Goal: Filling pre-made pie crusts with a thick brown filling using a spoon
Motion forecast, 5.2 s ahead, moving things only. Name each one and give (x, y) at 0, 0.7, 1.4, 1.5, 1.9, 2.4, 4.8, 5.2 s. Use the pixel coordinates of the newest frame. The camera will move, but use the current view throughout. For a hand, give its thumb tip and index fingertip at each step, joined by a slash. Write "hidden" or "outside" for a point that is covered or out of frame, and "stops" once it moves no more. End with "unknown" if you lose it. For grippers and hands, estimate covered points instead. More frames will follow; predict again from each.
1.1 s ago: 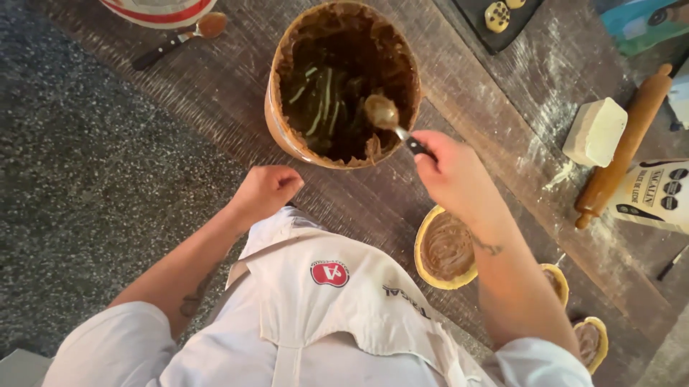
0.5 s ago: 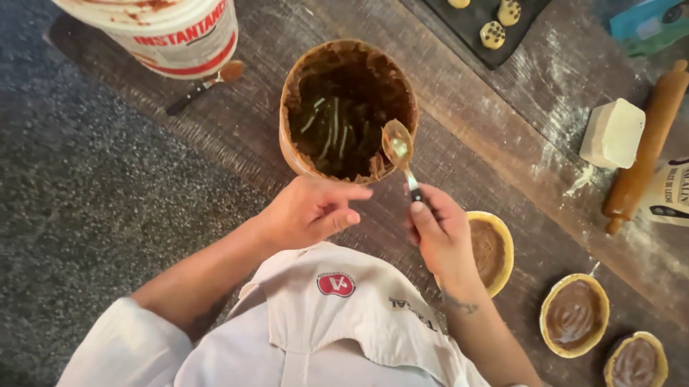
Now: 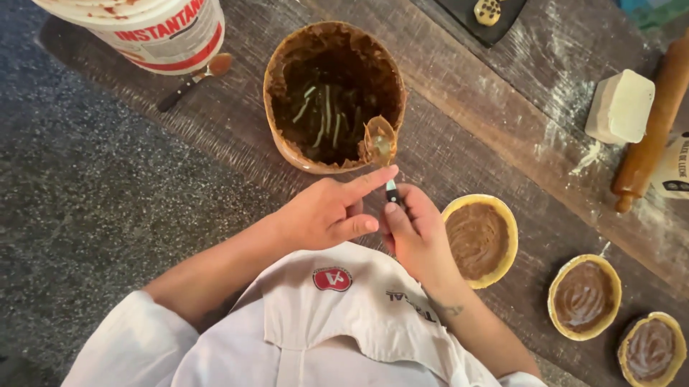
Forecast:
black-handled metal spoon: (386, 167) (383, 187) (379, 187) (381, 188) (421, 175) (376, 164) (498, 218) (523, 180)
left hand: (376, 222)/(391, 168) (351, 166)/(356, 115) (364, 179)/(407, 166) (369, 176)/(407, 164) (333, 182)/(348, 97) (333, 200)/(355, 125) unknown
right hand: (394, 206)/(381, 199) (385, 220)/(382, 231) (393, 213)/(389, 242) (395, 215)/(391, 245) (424, 205)/(409, 212) (385, 183)/(385, 202) (464, 231)/(464, 230) (476, 199)/(482, 198)

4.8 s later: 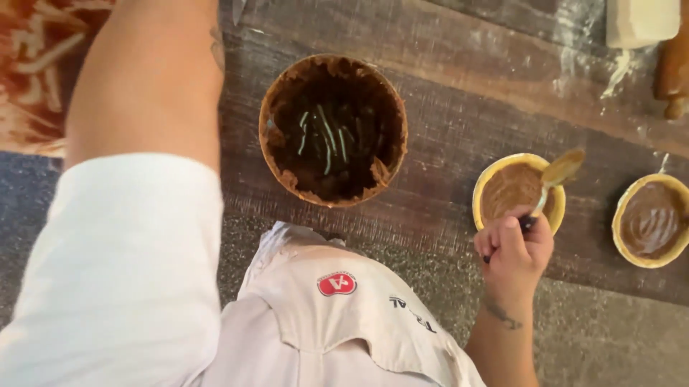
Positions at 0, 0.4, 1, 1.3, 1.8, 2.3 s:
black-handled metal spoon: (544, 196) (561, 158) (440, 122) (431, 99) (427, 88) (398, 55)
brown cardboard tub of filling: (333, 130) (333, 130) (347, 133) (339, 124) (337, 125) (316, 112)
round tan cardboard lid: hidden (289, 67) (348, 131) (339, 121) (337, 122) (319, 108)
right hand: (511, 218)/(511, 218) (515, 188)/(521, 188) (414, 148)/(430, 123) (408, 129)/(420, 100) (409, 118)/(422, 87) (385, 88)/(391, 68)

